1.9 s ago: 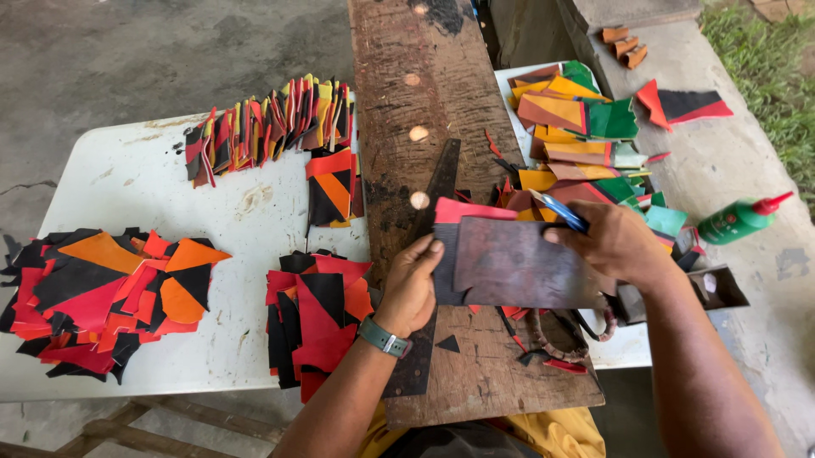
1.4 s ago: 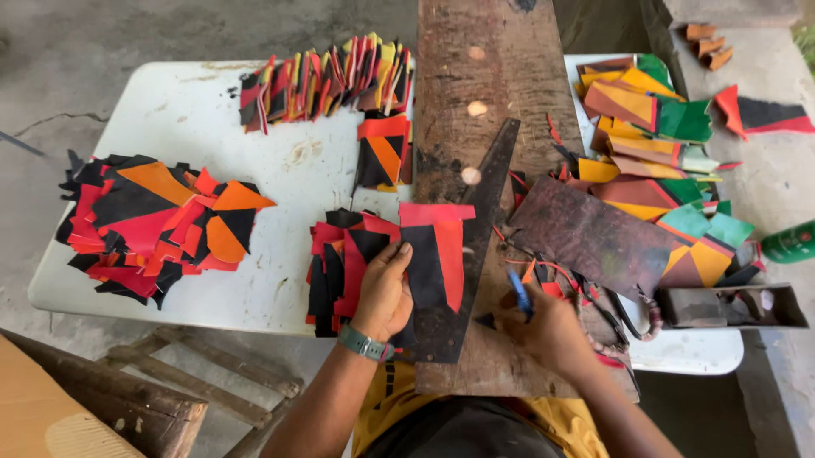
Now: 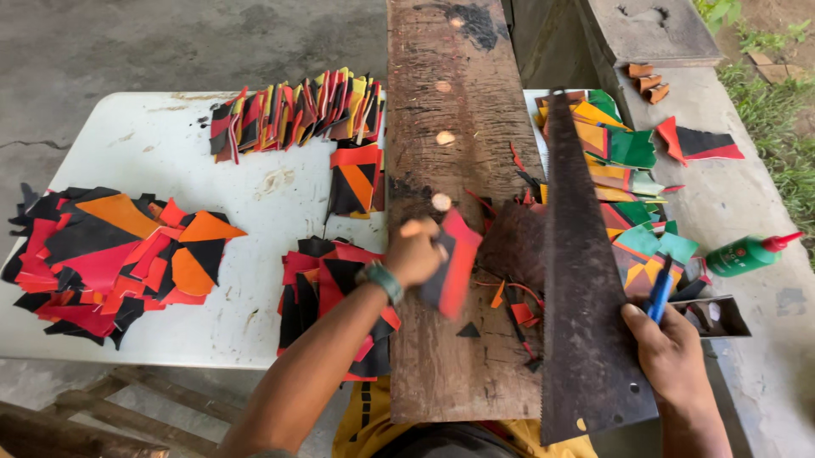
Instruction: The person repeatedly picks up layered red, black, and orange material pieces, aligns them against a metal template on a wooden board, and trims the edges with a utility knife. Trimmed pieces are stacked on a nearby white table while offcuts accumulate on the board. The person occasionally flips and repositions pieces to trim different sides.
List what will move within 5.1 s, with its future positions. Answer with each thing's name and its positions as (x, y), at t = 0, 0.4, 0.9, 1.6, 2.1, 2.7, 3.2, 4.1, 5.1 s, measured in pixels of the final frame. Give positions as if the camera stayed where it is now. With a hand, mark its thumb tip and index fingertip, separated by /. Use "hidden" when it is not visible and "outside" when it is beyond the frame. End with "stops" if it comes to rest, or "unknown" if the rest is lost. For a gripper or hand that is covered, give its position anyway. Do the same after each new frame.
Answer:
red and black leather piece: (451, 263) (432, 231) (421, 225) (452, 208) (452, 210) (453, 209) (423, 213) stops
dark handsaw blade: (586, 293) (575, 290) (460, 308) (430, 289) (430, 289) (429, 282) stops
blue utility knife: (660, 291) (651, 305) (521, 309) (501, 267) (553, 300) (519, 294) (496, 261) (507, 324) (505, 264)
left hand: (444, 238)/(435, 226) (416, 221)/(404, 228) (424, 205)/(407, 178) (440, 245)/(439, 203) (440, 258)/(440, 213) (443, 263)/(440, 213) (447, 275)/(445, 219) (455, 274)/(448, 216) (454, 278)/(456, 215)
right hand: (629, 310)/(624, 307) (621, 324)/(614, 316) (502, 320)/(495, 322) (488, 281)/(509, 274) (550, 278)/(539, 272) (509, 253)/(509, 263) (470, 216)/(485, 222) (475, 271)/(494, 276) (475, 228)/(488, 231)

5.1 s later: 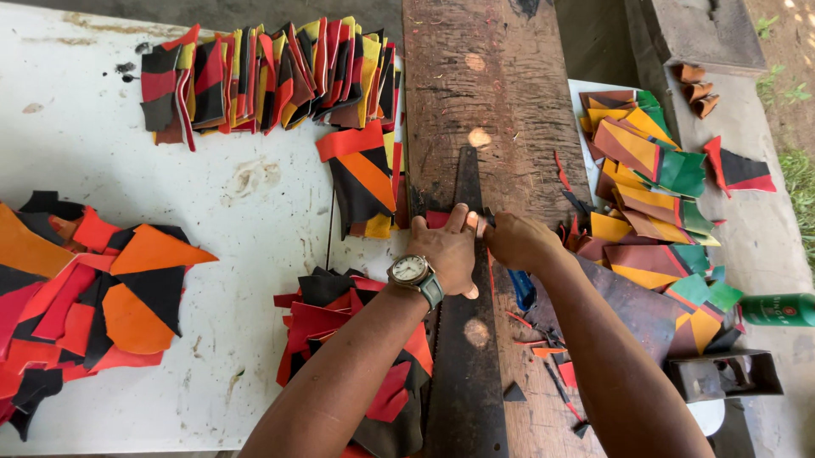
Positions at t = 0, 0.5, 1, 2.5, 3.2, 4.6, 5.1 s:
red and black leather piece: (438, 221) (444, 220) (439, 217) (436, 216) (421, 204) (513, 261) (516, 233)
rectangular metal template: (619, 309) (619, 309) (619, 309) (619, 309) (619, 309) (648, 315) (589, 313)
dark handsaw blade: (465, 324) (467, 330) (465, 327) (466, 325) (470, 354) stops
blue utility knife: (516, 276) (528, 381) (529, 286) (552, 273) (630, 409) outside outside
left hand: (470, 300)/(473, 222) (474, 297)/(470, 213) (468, 290)/(467, 211) (469, 291)/(465, 206) (427, 210)/(416, 198) (515, 210)/(515, 214) (505, 234)/(512, 236)
right hand: (487, 233)/(497, 235) (495, 314)/(509, 315) (499, 231)/(512, 233) (507, 249)/(526, 256) (525, 339)/(554, 304) (646, 290)/(632, 266) (578, 287)/(569, 265)

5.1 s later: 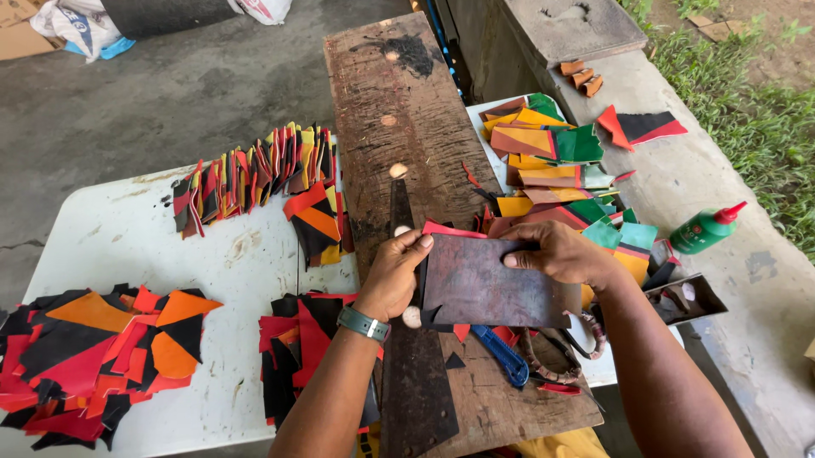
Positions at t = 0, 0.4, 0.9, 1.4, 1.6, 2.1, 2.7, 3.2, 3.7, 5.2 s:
red and black leather piece: (439, 237) (410, 246) (415, 244) (430, 245) (428, 247) (451, 245) (470, 306) (468, 318) (470, 318) (443, 288)
rectangular metal template: (499, 281) (498, 328) (498, 302) (534, 341) stops
brown, yellow and green leather piece: (601, 238) (601, 238) (601, 238) (589, 247) (571, 232) (524, 254) (523, 308) (522, 320) (518, 325) (493, 295)
left hand: (429, 239)/(439, 240) (381, 214)/(392, 211) (386, 214)/(397, 211) (402, 215)/(412, 214) (400, 218)/(411, 216) (422, 216)/(430, 214) (450, 270)/(451, 270) (449, 289)/(444, 289) (445, 266)/(450, 284) (429, 265)/(429, 248)
right hand: (505, 266)/(501, 252) (509, 310)/(505, 289) (506, 294)/(502, 266) (576, 230)/(598, 211) (572, 212)/(579, 200) (528, 203)/(528, 200) (505, 259)/(508, 258) (505, 274)/(511, 274) (560, 304)/(564, 289) (493, 259)/(484, 245)

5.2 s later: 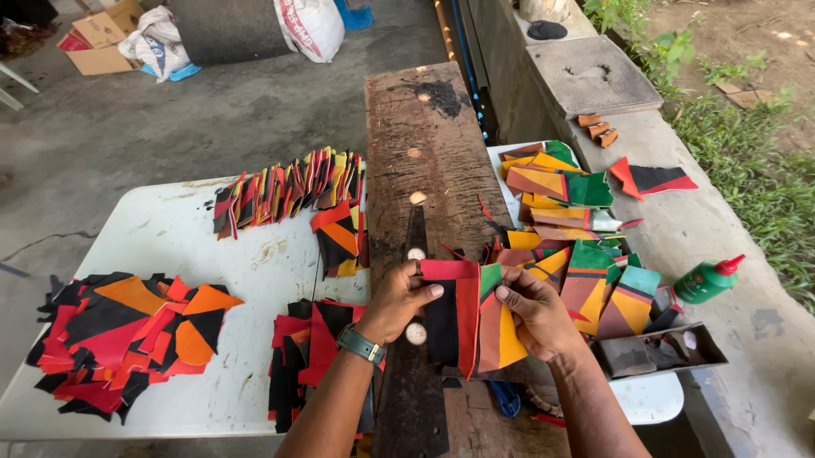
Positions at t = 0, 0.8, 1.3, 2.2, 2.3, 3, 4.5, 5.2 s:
red and black leather piece: (451, 313) (445, 310) (445, 311) (466, 331) (467, 334) (415, 301) (340, 252) (335, 241)
brown, yellow and green leather piece: (498, 324) (499, 321) (497, 319) (502, 301) (503, 301) (447, 262) (371, 242) hidden
left hand: (440, 290)/(442, 274) (435, 287)/(437, 269) (437, 288)/(439, 272) (457, 306)/(456, 291) (459, 308)/(457, 293) (421, 304)/(405, 282) (344, 254)/(324, 253) (128, 328)/(126, 329)
right hand: (501, 289)/(494, 275) (505, 290)/(508, 275) (512, 292)/(514, 276) (485, 299)/(473, 291) (485, 301)/(474, 292) (436, 274)/(442, 256) (362, 287)/(358, 257) (486, 313)/(485, 281)

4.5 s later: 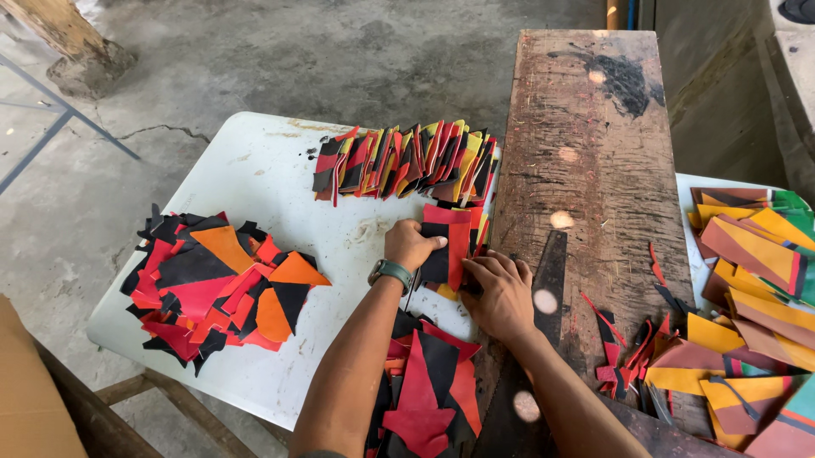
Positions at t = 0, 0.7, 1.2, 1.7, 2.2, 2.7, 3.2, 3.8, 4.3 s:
rectangular metal template: (656, 435) (656, 435) (651, 422) (637, 439) (622, 428) (703, 429) (640, 412) outside (659, 438)
orange and black leather piece: (287, 294) (287, 294) (302, 271) (283, 247) (513, 279) (563, 319) (574, 305) (566, 399) (601, 377)
red leather scrap with black triangle: hidden hidden hidden (288, 278) (390, 269) stops
left hand: (444, 242)/(420, 232) (218, 269)/(215, 268) (322, 279)/(296, 235) (283, 233)/(268, 225) (473, 283)/(473, 276) (516, 296)/(516, 292) (548, 325)/(540, 298) (560, 358)/(557, 336) (571, 345)/(595, 342)
right hand: (462, 294)/(466, 259) (611, 382)/(622, 341) outside/(650, 429) outside/(734, 447) (615, 426)/(649, 375) (732, 430)/(741, 391) (680, 408)/(683, 353) outside/(709, 384) (667, 427)/(674, 364)

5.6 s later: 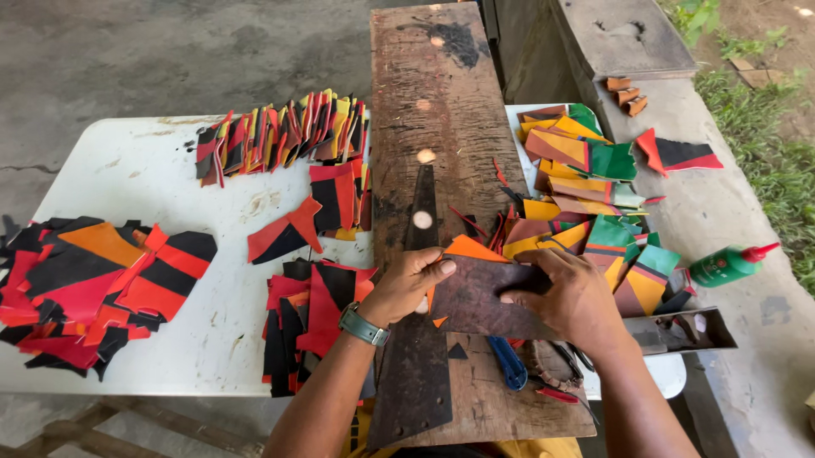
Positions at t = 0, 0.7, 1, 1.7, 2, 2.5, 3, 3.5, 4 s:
rectangular metal template: (497, 298) (501, 294) (495, 287) (504, 296) (498, 294) (484, 286) (488, 284) (499, 285) (493, 289)
orange and black leather piece: (458, 261) (455, 258) (470, 254) (454, 263) (449, 259) (440, 293) (434, 284) stops
left hand: (454, 264)/(442, 277) (453, 273)/(459, 272) (451, 265)/(457, 258) (450, 276)/(458, 278) (447, 271)/(457, 271) (434, 265)/(447, 266) stops
right hand: (505, 300)/(521, 253) (508, 289)/(522, 247) (520, 295)/(529, 310) (507, 289)/(521, 252) (500, 315)/(510, 250) (514, 316)/(492, 280) (500, 331)/(485, 290) (496, 313)/(470, 293) (496, 335)/(466, 317)

